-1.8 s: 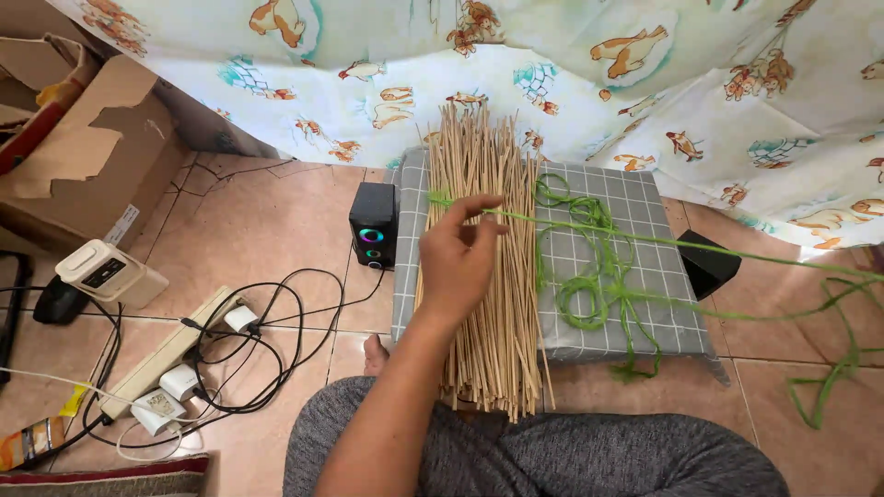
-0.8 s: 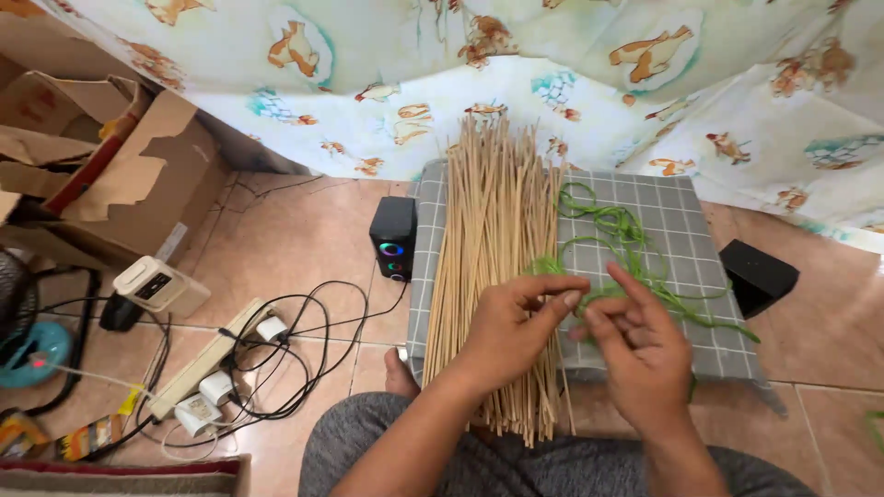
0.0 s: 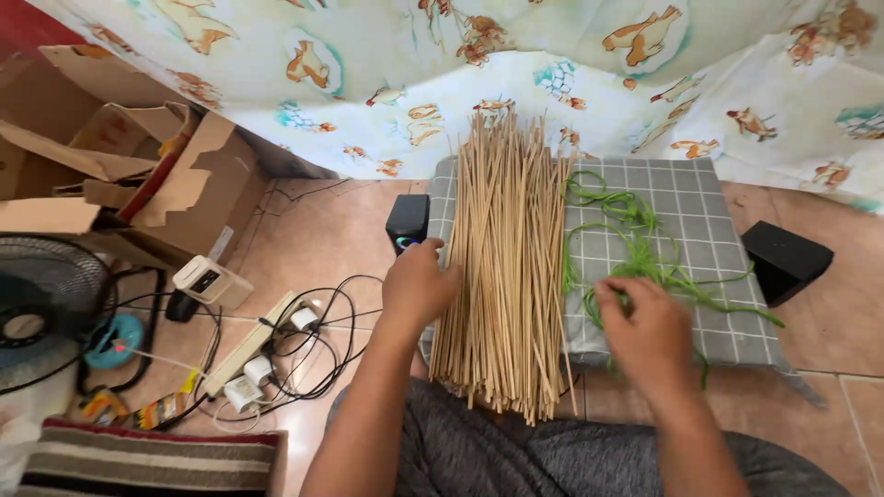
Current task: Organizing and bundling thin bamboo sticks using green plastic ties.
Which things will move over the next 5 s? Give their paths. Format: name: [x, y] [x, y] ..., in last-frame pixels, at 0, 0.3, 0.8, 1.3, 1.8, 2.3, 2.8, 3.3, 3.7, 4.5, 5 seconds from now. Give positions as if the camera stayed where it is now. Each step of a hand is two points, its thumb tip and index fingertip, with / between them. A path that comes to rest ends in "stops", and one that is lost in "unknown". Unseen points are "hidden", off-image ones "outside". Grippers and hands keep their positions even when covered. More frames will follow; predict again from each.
bundle of thin bamboo sticks: hidden hidden hidden hidden [461, 248] [456, 248] [459, 245] [445, 188] [414, 157] [487, 163] [694, 173]
green plastic tie with frayed end: [587, 287] [563, 253] [563, 253] [563, 253] [563, 253] [563, 253] [563, 253] [563, 253] [563, 253] [563, 253] [634, 196]
left hand: [451, 267]/[439, 247] [479, 271]/[453, 271] [478, 272]/[457, 267] [484, 267]/[456, 254] [472, 261]/[452, 249] [472, 258]/[461, 253] [479, 256]/[465, 246] [457, 246]/[443, 220] [445, 209]/[429, 186] [486, 235]/[482, 217] [564, 336]/[580, 302]
right hand: [600, 292]/[603, 287] [503, 314]/[520, 261] [493, 312]/[496, 271] [492, 311]/[500, 272] [498, 314]/[503, 272] [494, 309]/[501, 271] [481, 319]/[495, 260] [484, 316]/[495, 272] [485, 319]/[494, 275] [545, 278]/[553, 239] [604, 223]/[627, 177]

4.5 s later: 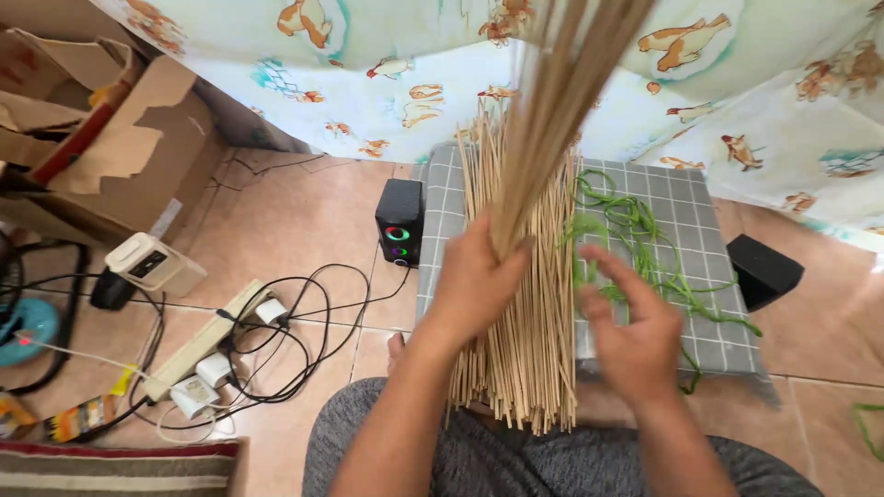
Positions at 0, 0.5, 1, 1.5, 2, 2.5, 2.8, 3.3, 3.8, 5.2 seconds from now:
bundle of thin bamboo sticks: [532, 166] [766, 200] [592, 186] [501, 181] [510, 180] [435, 247] [395, 318] [440, 387] [454, 376] [350, 331]
green plastic tie with frayed end: [587, 248] [673, 213] [872, 284] hidden hidden hidden hidden [655, 323] [650, 324] [589, 378]
left hand: [525, 243]/[517, 222] [606, 354]/[615, 318] [611, 301]/[614, 291] [599, 276]/[602, 257] [600, 283]/[598, 274] [611, 379]/[634, 313] [564, 413]/[556, 402] [625, 451]/[610, 381] [596, 393]/[595, 379] [548, 358]/[536, 362]
right hand: [581, 291]/[589, 251] [660, 241]/[686, 196] outside [566, 363]/[563, 355] [570, 369]/[569, 356] [600, 392]/[609, 379] [616, 433]/[616, 376] [661, 392]/[673, 375] [625, 409]/[666, 332] outside/[620, 481]

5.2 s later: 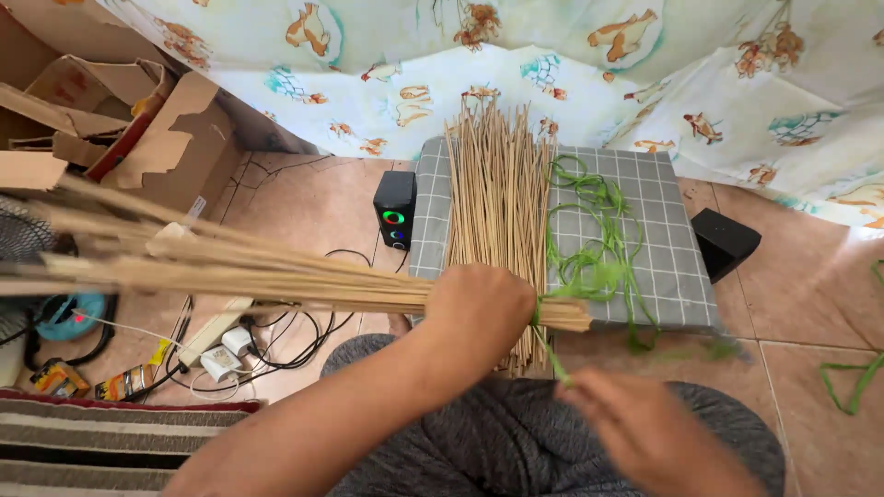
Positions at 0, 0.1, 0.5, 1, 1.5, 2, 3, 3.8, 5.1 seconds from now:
bundle of thin bamboo sticks: [338, 286] [349, 285] [366, 308] [356, 312] [371, 319] [371, 312] [443, 387] [514, 360] [509, 357]
green plastic tie with frayed end: [547, 324] [562, 332] [554, 330] [551, 325] [560, 328] [553, 320] [533, 312] [567, 284] [571, 295]
left hand: [506, 302]/[497, 307] [513, 329]/[505, 331] [516, 320]/[508, 319] [513, 323]/[501, 323] [519, 331]/[511, 325] [513, 303]/[502, 304] [536, 336]/[511, 341] [556, 262]/[553, 276] [549, 262]/[547, 277]
right hand: [577, 410]/[568, 398] [606, 366]/[586, 351] [554, 400]/[545, 401] [551, 384]/[534, 386] [552, 390]/[541, 385] [545, 367]/[527, 363] [571, 373]/[558, 374] [588, 295]/[584, 303] [554, 292]/[552, 285]

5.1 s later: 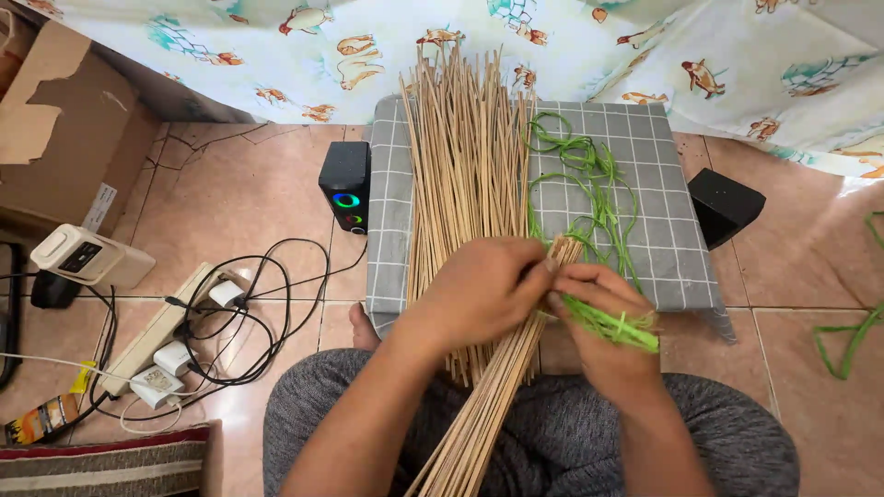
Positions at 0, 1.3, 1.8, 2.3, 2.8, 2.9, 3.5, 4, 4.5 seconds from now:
bundle of thin bamboo sticks: [495, 387] [497, 389] [499, 384] [500, 383] [494, 385] [493, 383] [486, 388] [573, 387] [742, 248]
green plastic tie with frayed end: [569, 302] [581, 279] [569, 283] [560, 282] [564, 280] [561, 284] [541, 294] [807, 281] [731, 303]
left hand: [542, 267]/[540, 280] [556, 283]/[558, 268] [545, 298]/[562, 300] [547, 282]/[556, 293] [549, 283]/[555, 285] [545, 281]/[551, 281] [501, 270]/[523, 240] [444, 243]/[451, 197] [436, 227]/[434, 203]
right hand: [547, 296]/[545, 285] [577, 264]/[574, 255] [575, 300]/[624, 231] [558, 302]/[572, 279] [576, 299]/[568, 311] [578, 302]/[580, 325] [583, 312]/[589, 295] [749, 319]/[761, 283] [756, 390]/[795, 342]

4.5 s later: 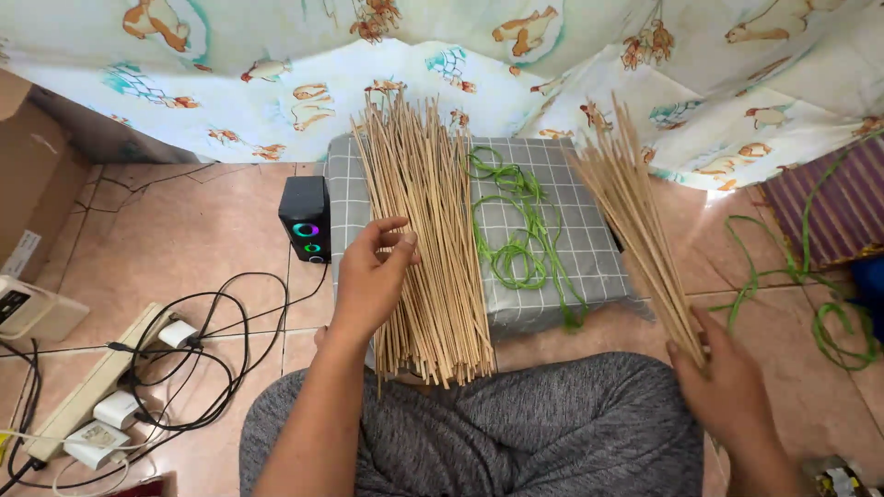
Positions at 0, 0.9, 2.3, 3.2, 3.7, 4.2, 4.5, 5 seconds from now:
bundle of thin bamboo sticks: [646, 242] [583, 205] [593, 214] stops
bundle of thin bamboo sticks: hidden hidden [409, 229] [397, 226] [396, 230] [412, 273] [422, 234] [399, 157]
green plastic tie with frayed end: [645, 285] [584, 322] [610, 300] stops
left hand: [408, 241]/[404, 223] [448, 274]/[418, 239] [420, 260]/[397, 255] [421, 273]/[390, 259] [422, 260]/[385, 257] [437, 270]/[430, 280] [460, 282]/[451, 276] [412, 213]/[404, 218]
right hand: [676, 353]/[696, 311] [583, 278]/[611, 252] [444, 322]/[435, 298] [454, 320]/[441, 296] [448, 320]/[437, 297] [444, 317]/[436, 297] [446, 325]/[433, 295] [441, 327]/[431, 303]

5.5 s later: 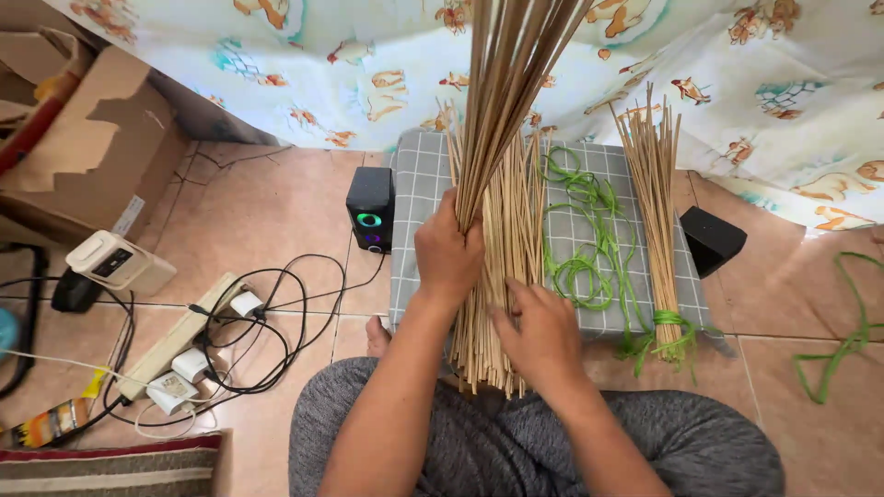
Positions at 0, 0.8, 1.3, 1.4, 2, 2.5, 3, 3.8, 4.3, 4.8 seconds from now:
bundle of thin bamboo sticks: [483, 145] [463, 154] [466, 181] [469, 197] [487, 193] [449, 161] [642, 195] [457, 161] [455, 162] [541, 168]
green plastic tie: [580, 280] [580, 280] [580, 280] [580, 280] [580, 280] [590, 279] [603, 273] [611, 268] [681, 320] [602, 293]
few loose bamboo sticks: hidden hidden [588, 228] [566, 236] hidden hidden hidden hidden hidden hidden
left hand: [474, 214]/[464, 199] [476, 201]/[477, 206] [499, 224]/[501, 224] [509, 229]/[519, 231] [551, 273]/[564, 245] [471, 211]/[465, 222] [601, 285]/[596, 275] [486, 206]/[485, 215] [492, 202]/[489, 220] [556, 242]/[546, 256]
right hand: [495, 308]/[507, 282] [525, 302]/[530, 295] [590, 331]/[596, 312] [570, 333]/[576, 313] [595, 319]/[556, 293] [604, 317]/[605, 294] [627, 279]/[613, 272] [750, 355]/[741, 340] unknown

